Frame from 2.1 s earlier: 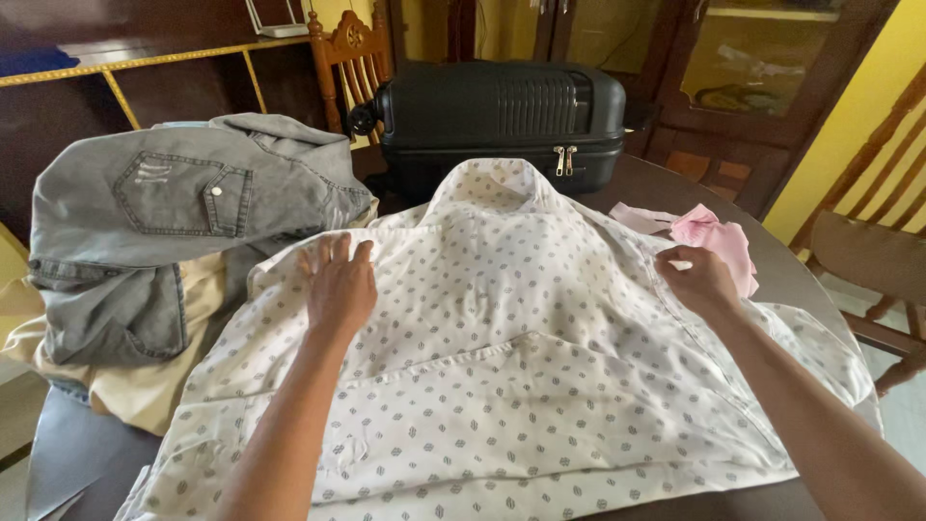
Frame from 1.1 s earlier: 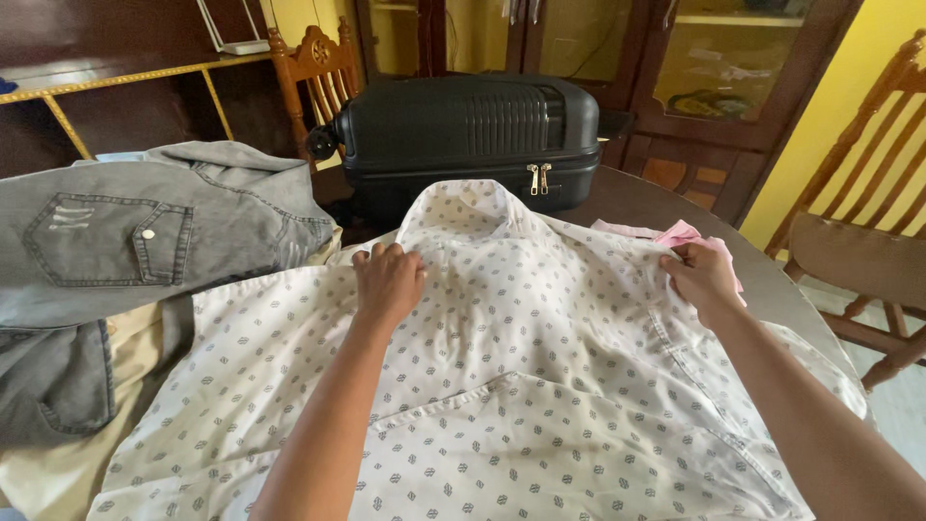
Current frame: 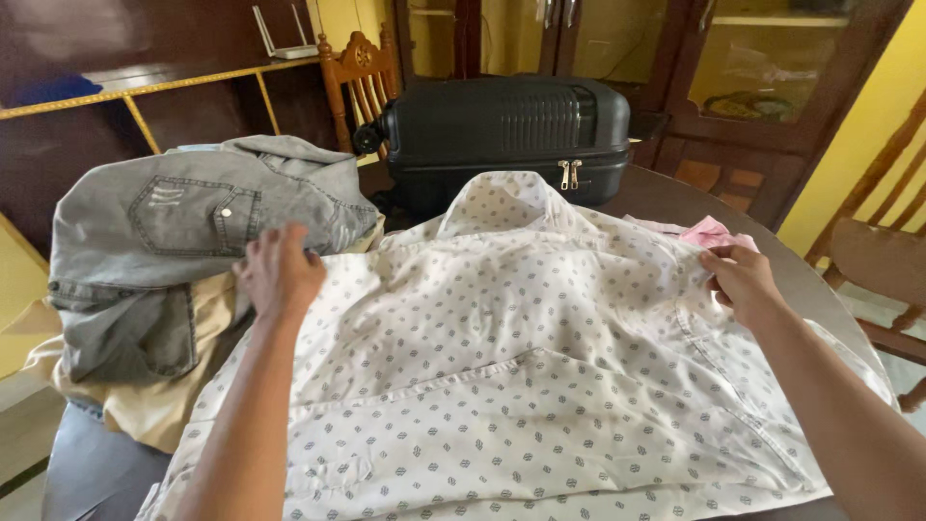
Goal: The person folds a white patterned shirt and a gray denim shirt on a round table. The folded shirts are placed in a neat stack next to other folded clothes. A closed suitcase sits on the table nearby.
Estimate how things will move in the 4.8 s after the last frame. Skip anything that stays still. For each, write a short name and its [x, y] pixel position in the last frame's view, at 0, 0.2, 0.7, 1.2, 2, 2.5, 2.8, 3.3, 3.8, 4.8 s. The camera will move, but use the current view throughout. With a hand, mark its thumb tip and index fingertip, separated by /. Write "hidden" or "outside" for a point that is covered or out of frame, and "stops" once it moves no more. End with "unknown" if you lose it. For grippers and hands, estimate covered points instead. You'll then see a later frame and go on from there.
white patterned shirt: [514, 362] [509, 362] [504, 367] [508, 361] [512, 358] [499, 371] [506, 408] [530, 421] stops
left hand: [316, 260]/[300, 231] [293, 281]/[268, 292] [283, 286]/[279, 287] [283, 278]/[270, 301] [258, 281]/[254, 291] [190, 271]/[182, 267] [196, 315]/[197, 303] [230, 423]/[228, 397] [222, 428]/[206, 400] [223, 412]/[207, 390]
right hand: [703, 256]/[705, 256] [682, 271]/[690, 267] [685, 269]/[692, 262] [676, 271]/[682, 267] [692, 271]/[693, 269] [753, 249]/[752, 245] [773, 274]/[768, 269] [768, 375]/[769, 356] [761, 374]/[779, 360] [764, 358]/[765, 352]

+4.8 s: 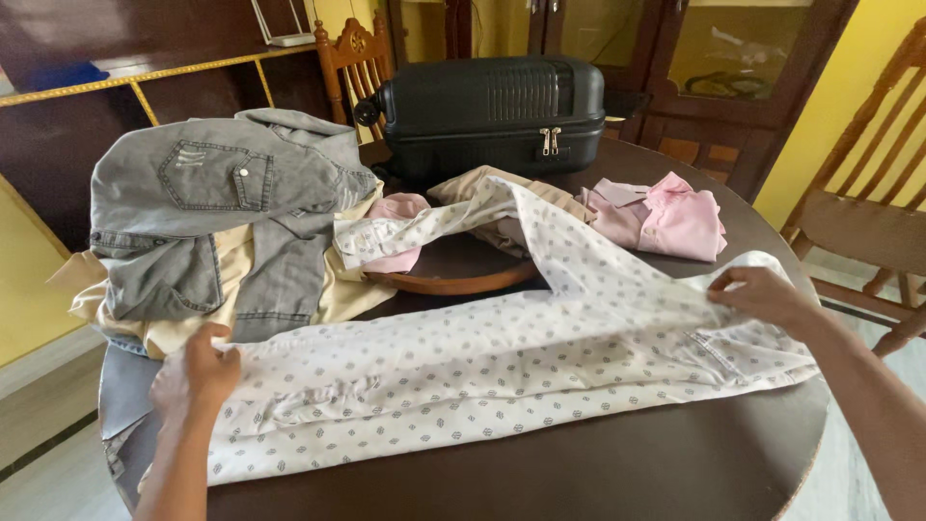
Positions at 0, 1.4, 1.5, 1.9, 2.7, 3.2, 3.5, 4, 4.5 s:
white patterned shirt: [514, 352] [508, 360] [508, 362] [505, 351] [500, 361] [512, 354] [511, 347] [482, 319] [502, 334]
left hand: [245, 345]/[230, 329] [353, 344]/[348, 337] [348, 376]/[345, 347] [271, 310]/[285, 295] [254, 357]/[246, 352] [268, 310]/[264, 311] [294, 332]/[286, 325] [234, 233]/[247, 215] [243, 321]/[252, 317]
right hand: [713, 298]/[715, 295] [639, 303]/[655, 274] [633, 307]/[650, 274] [666, 273]/[672, 265] [604, 296]/[612, 270] [621, 234]/[626, 225] [620, 228]/[627, 226] [609, 209]/[626, 192] [641, 266]/[630, 260]

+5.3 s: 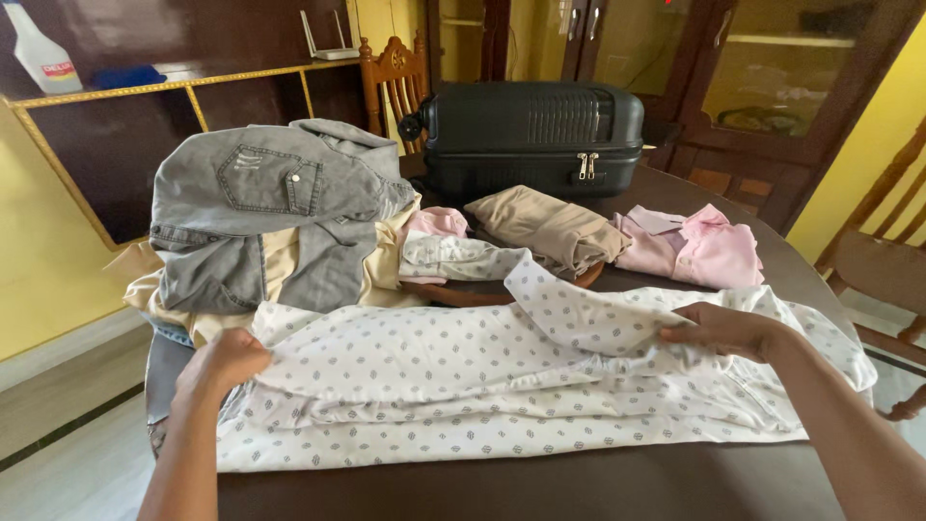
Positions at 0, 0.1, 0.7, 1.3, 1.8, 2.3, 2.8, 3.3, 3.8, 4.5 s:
white patterned shirt: [535, 369] [537, 370] [522, 374] [516, 382] [513, 376] [521, 372] [525, 368] stops
left hand: [259, 354]/[258, 352] [265, 365]/[258, 353] [361, 335]/[356, 321] [555, 349]/[549, 336] [576, 352]/[568, 330] [570, 325]/[569, 315] [499, 286]/[531, 302] [495, 276]/[507, 273] [615, 365]/[602, 357] [449, 283]/[445, 269]
right hand: [662, 335]/[669, 322] [664, 345]/[671, 334] [734, 376]/[725, 362] [742, 330]/[745, 325] [738, 312]/[750, 315] [709, 296]/[717, 294] [663, 336]/[665, 318] [677, 329]/[660, 326] [683, 314]/[660, 318] [673, 306]/[677, 304]

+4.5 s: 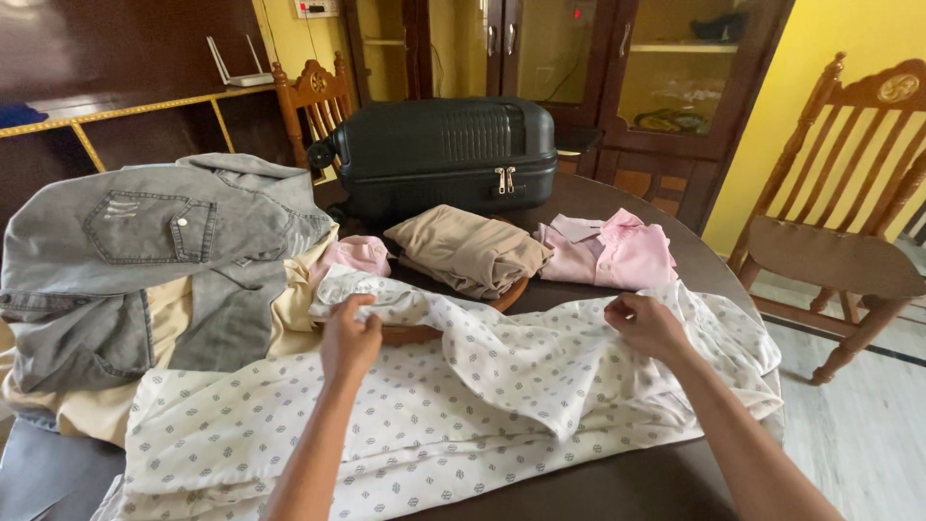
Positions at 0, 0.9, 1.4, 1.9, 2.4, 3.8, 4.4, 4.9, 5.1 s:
white patterned shirt: [470, 398] [465, 400] [473, 403] [466, 412] [471, 404] [484, 398] [485, 389] [494, 385] [497, 381]
left hand: [375, 316]/[371, 301] [288, 292]/[283, 282] [251, 380]/[242, 372] [234, 388]/[236, 376] [380, 365]/[380, 362] [555, 318]/[561, 315] [545, 293]/[547, 288] [591, 282]/[586, 284] [585, 278]/[581, 282]
right hand: [606, 315]/[610, 312] [459, 367]/[462, 322] [470, 405]/[480, 383] [557, 449]/[545, 453] [603, 348]/[583, 338] [651, 338]/[655, 333] [661, 302]/[671, 285] [669, 307]/[670, 304] [651, 302]/[660, 302]

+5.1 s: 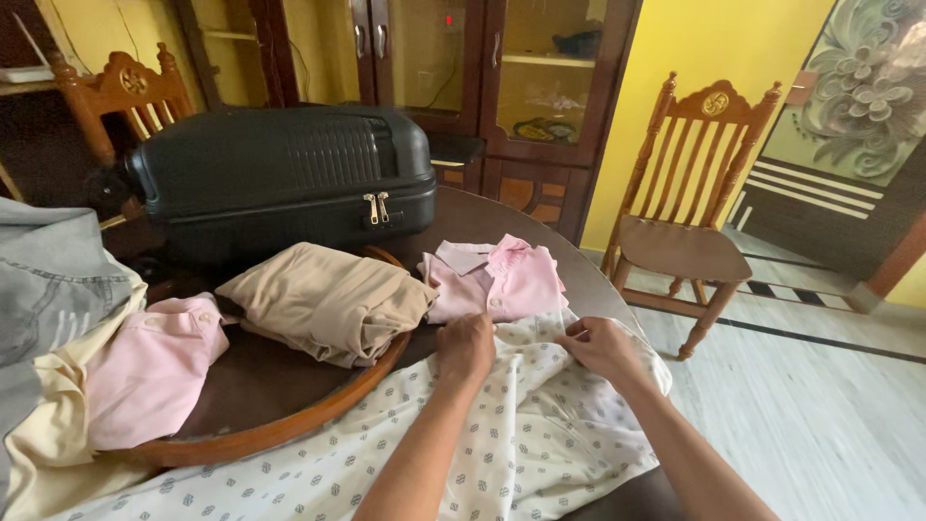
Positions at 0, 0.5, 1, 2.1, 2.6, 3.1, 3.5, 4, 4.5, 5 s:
white patterned shirt: [398, 463] [396, 468] [395, 470] outside outside outside outside outside stops
left hand: [489, 322]/[485, 326] [496, 351]/[489, 345] [503, 330]/[494, 326] [449, 389]/[436, 383] [462, 397]/[446, 384] [501, 500]/[492, 428] [461, 462]/[434, 407] [315, 511]/[274, 469] outside outside/[178, 497]
right hand: [561, 340]/[568, 337] [569, 331]/[581, 347] [555, 366]/[560, 347] outside/[532, 494] outside [547, 348]/[552, 344] [437, 420]/[452, 368] [433, 459]/[446, 399] [378, 456]/[391, 396] outside/[320, 462]

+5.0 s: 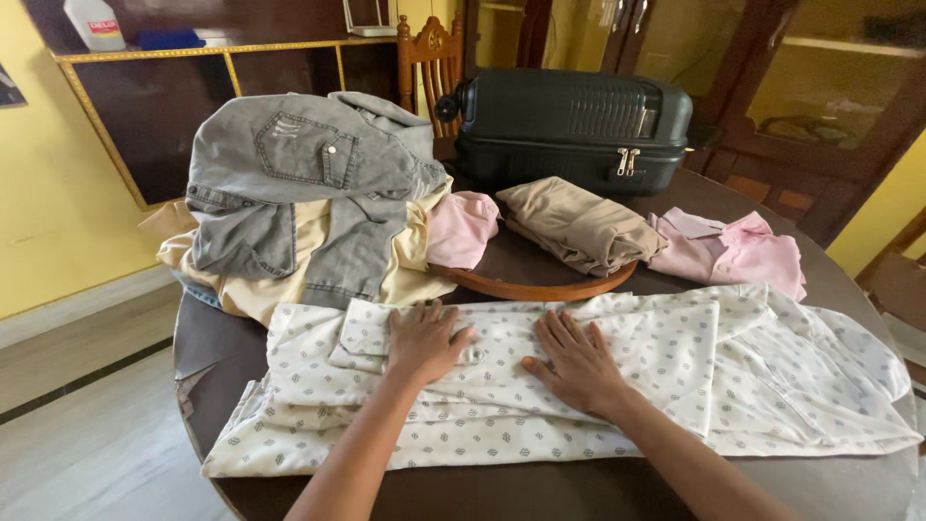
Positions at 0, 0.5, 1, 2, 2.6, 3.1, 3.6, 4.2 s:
white patterned shirt: [564, 379] [564, 379] [564, 379] [545, 383] [556, 386] [539, 382] [531, 387] [574, 391]
left hand: [470, 329]/[454, 306] [375, 321]/[357, 295] [352, 340]/[331, 306] [233, 330]/[228, 347] [291, 351]/[252, 373] [297, 382]/[254, 375] [323, 305]/[329, 294] [421, 333]/[431, 318]
right hand: [527, 363]/[543, 320] [513, 360]/[529, 319] [438, 375]/[446, 333] [345, 420]/[342, 370] [327, 425]/[351, 350] [324, 405]/[351, 346] [365, 342]/[360, 338] [457, 328]/[444, 331]

